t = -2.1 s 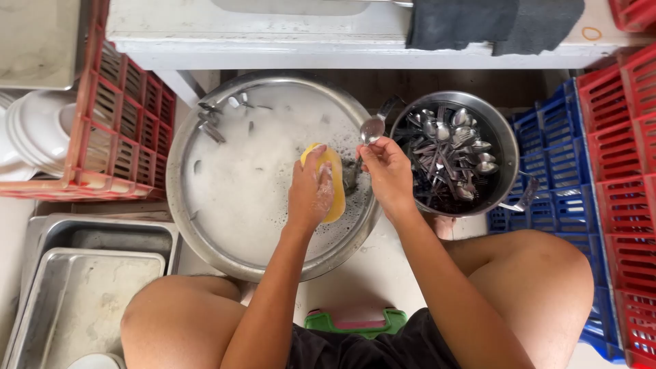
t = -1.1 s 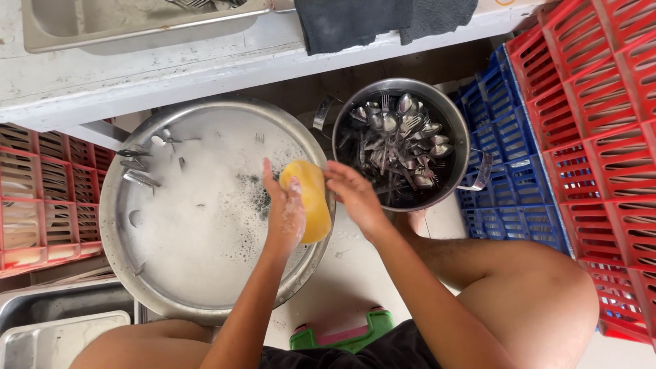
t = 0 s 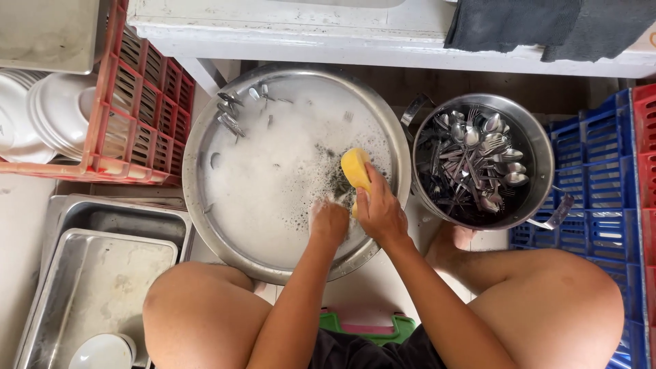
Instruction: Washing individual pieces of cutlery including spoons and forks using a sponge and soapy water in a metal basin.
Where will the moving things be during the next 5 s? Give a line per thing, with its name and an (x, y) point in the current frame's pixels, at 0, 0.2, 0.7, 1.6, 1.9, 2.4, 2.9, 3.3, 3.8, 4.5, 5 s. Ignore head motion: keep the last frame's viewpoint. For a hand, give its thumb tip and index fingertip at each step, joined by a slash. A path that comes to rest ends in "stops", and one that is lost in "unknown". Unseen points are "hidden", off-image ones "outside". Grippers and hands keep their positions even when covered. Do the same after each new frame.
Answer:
yellow sponge: (356, 174) (358, 173) (363, 175) (359, 177) (360, 177) (379, 174) (373, 173) (370, 170) (366, 172) (367, 171) (361, 171)
bunch of metal forks: hidden hidden hidden hidden hidden hidden hidden (308, 204) (303, 209) (275, 184) (277, 165)
left hand: (338, 224)/(337, 218) (342, 217)/(340, 215) (348, 241)/(339, 234) (335, 238)/(333, 236) (336, 228)/(334, 230) (363, 217)/(341, 221) (336, 176)/(322, 202) (297, 140)/(306, 180) (265, 124)/(294, 168) (195, 179)/(233, 180) (237, 137)/(239, 120)
right hand: (361, 191)/(366, 164) (363, 190)/(369, 163) (369, 189)/(376, 166) (365, 191)/(371, 169) (365, 190)/(372, 167) (383, 184)/(393, 164) (377, 182)/(387, 162) (373, 181)/(383, 162) (370, 182)/(380, 163) (370, 183)/(380, 163) (363, 183)/(373, 163)

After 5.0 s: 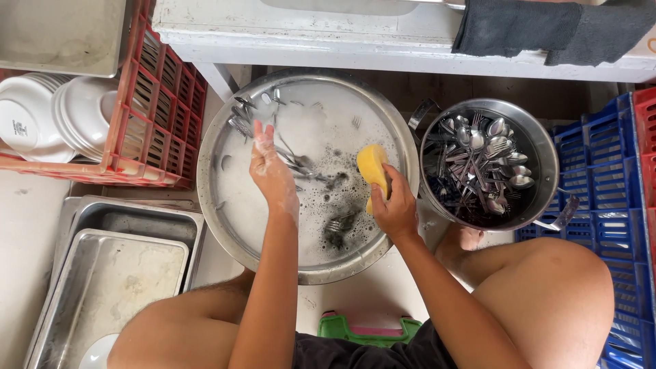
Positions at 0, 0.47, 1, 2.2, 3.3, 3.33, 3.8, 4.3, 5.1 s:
yellow sponge: (373, 172) (353, 181) (351, 163) (333, 127) (386, 210) (386, 209) (378, 168) (365, 210) (342, 190)
metal fork: (287, 158) (302, 167) (311, 185) (324, 192) hidden hidden (387, 186) (346, 195) (265, 186)
bunch of metal forks: (293, 165) (255, 189) hidden hidden hidden hidden hidden hidden hidden
left hand: (256, 138)/(257, 122) (270, 126)/(295, 135) (282, 120)/(295, 102) (295, 111)/(325, 110) (375, 152)/(395, 156) (385, 165)/(404, 168) (396, 245)/(433, 238) (332, 152)/(348, 143) (241, 136)/(248, 119)
right hand: (375, 184)/(385, 164) (358, 200)/(358, 180) (355, 168)/(355, 133) (354, 144)/(327, 126) (385, 158)/(351, 180) (386, 151)/(348, 176) (377, 170)/(367, 173) (337, 183)/(350, 189) (336, 205)/(335, 174)

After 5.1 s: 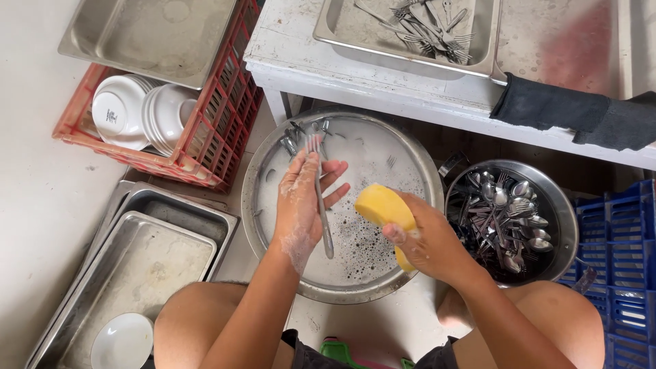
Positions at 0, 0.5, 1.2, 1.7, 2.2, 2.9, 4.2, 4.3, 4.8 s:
yellow sponge: (387, 215) (370, 227) (391, 201) (423, 175) (403, 178) (374, 238) (369, 243) (366, 242) (367, 250)
metal fork: (321, 200) (355, 224) (353, 244) (367, 205) (364, 202) (374, 214) (384, 213) (381, 213) (398, 211)
left hand: (313, 156)/(317, 144) (350, 190)/(372, 187) (362, 210)/(373, 204) (369, 212)/(366, 194) (369, 216)/(370, 208) (384, 211)/(381, 218) (379, 236)/(379, 245) (375, 233)/(375, 243) (373, 235)/(376, 251)
right hand: (383, 226)/(380, 201) (369, 250)/(355, 217) (391, 213)/(388, 190) (422, 185)/(425, 163) (402, 188)/(405, 180) (380, 210)/(372, 212) (412, 178)/(382, 183) (390, 188)/(365, 199) (407, 181)/(398, 188)

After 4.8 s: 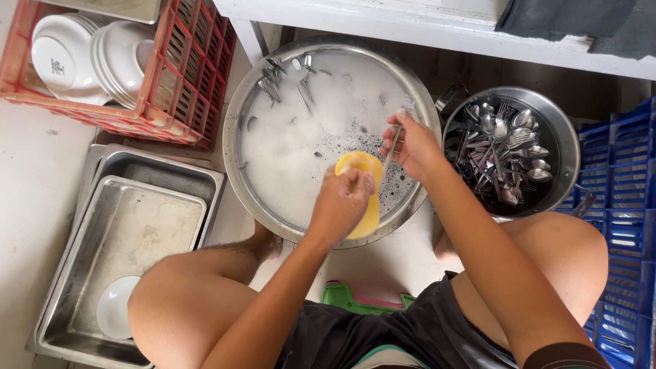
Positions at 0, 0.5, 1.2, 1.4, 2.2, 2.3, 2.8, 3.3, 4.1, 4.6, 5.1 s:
yellow sponge: (361, 190) (324, 161) (332, 157) (333, 158) (333, 162) (332, 163) (339, 157) (353, 150) (459, 191) (464, 187) (438, 160)
metal fork: (393, 149) (364, 160) (380, 121) (376, 147) (374, 142) (374, 158) (379, 124) (398, 125) (478, 180) (491, 183) hidden
left hand: (367, 173)/(371, 191) (334, 152)/(331, 154) (342, 147)/(340, 148) (344, 148)/(341, 150) (341, 151)/(339, 153) (341, 152)/(339, 153) (347, 147)/(346, 149) (347, 134)/(355, 130) (481, 184)/(463, 149) (477, 176)/(455, 148) (439, 140)/(419, 137)
right hand: (402, 114)/(392, 123) (363, 153)/(357, 154) (389, 101)/(379, 102) (374, 136)/(370, 137) (374, 126)/(368, 136) (370, 148)/(367, 152) (380, 115)/(376, 120) (401, 117)/(397, 119) (481, 177)/(480, 172) (501, 187)/(496, 187) (437, 180)/(449, 156)

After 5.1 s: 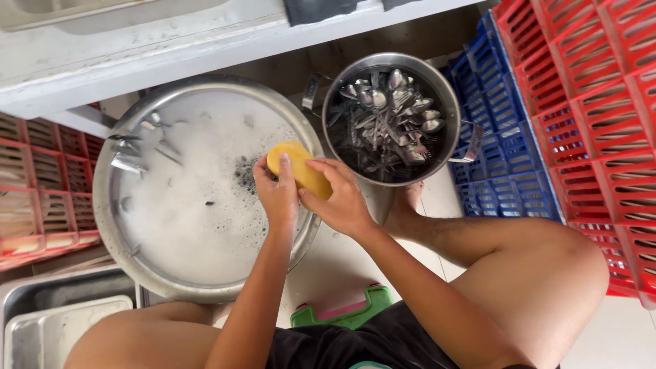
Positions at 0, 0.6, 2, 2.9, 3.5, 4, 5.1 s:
yellow sponge: (298, 170) (277, 176) (282, 169) (238, 196) (175, 177) (181, 132) (152, 165)
metal spoon: hidden hidden hidden (183, 164) (171, 170) (157, 177) (153, 197)
left hand: (288, 152)/(275, 154) (251, 200)/(248, 188) (243, 185)/(244, 185) (190, 203)/(199, 190) (156, 214)/(190, 193) (143, 202)/(181, 184) (142, 209)/(155, 174)
right hand: (301, 193)/(307, 162) (287, 175)/(283, 162) (283, 163)/(281, 156) (227, 194)/(241, 166) (209, 193)/(140, 161) (208, 155)/(156, 108) (185, 185)/(120, 149)

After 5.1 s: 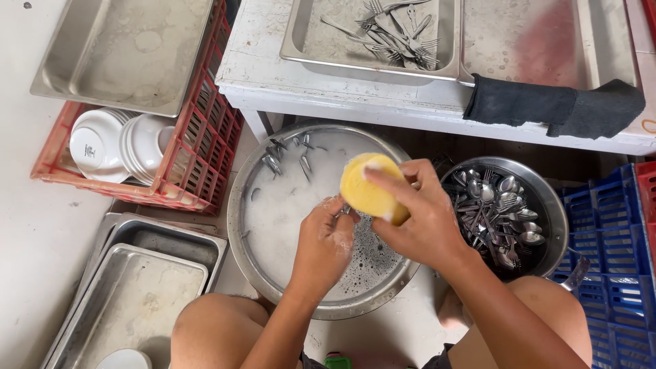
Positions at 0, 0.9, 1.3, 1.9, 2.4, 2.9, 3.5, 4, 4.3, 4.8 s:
yellow sponge: (374, 188) (357, 232) (365, 232) (423, 164) (395, 177) (360, 231) (380, 219) (400, 178) (416, 167) (347, 232)
metal spoon: (347, 208) (324, 177) (346, 184) (380, 190) (364, 197) (337, 178) (374, 173) (374, 208) (379, 189) (347, 195)
left hand: (341, 214)/(353, 191) (322, 181)/(335, 178) (336, 186)/(369, 192) (362, 198)/(374, 200) (364, 220)/(358, 191) (319, 192)/(329, 176) (346, 201)/(368, 199) (363, 212)/(376, 218) (361, 216)/(376, 223) (347, 209)/(360, 214)
right hand: (381, 210)/(368, 170) (372, 257)/(344, 225) (380, 248)/(359, 234) (425, 184)/(421, 150) (404, 195)/(388, 170) (371, 240)/(346, 215) (391, 233)/(367, 214) (411, 191)/(395, 175) (416, 175)/(424, 142) (355, 197)/(353, 194)

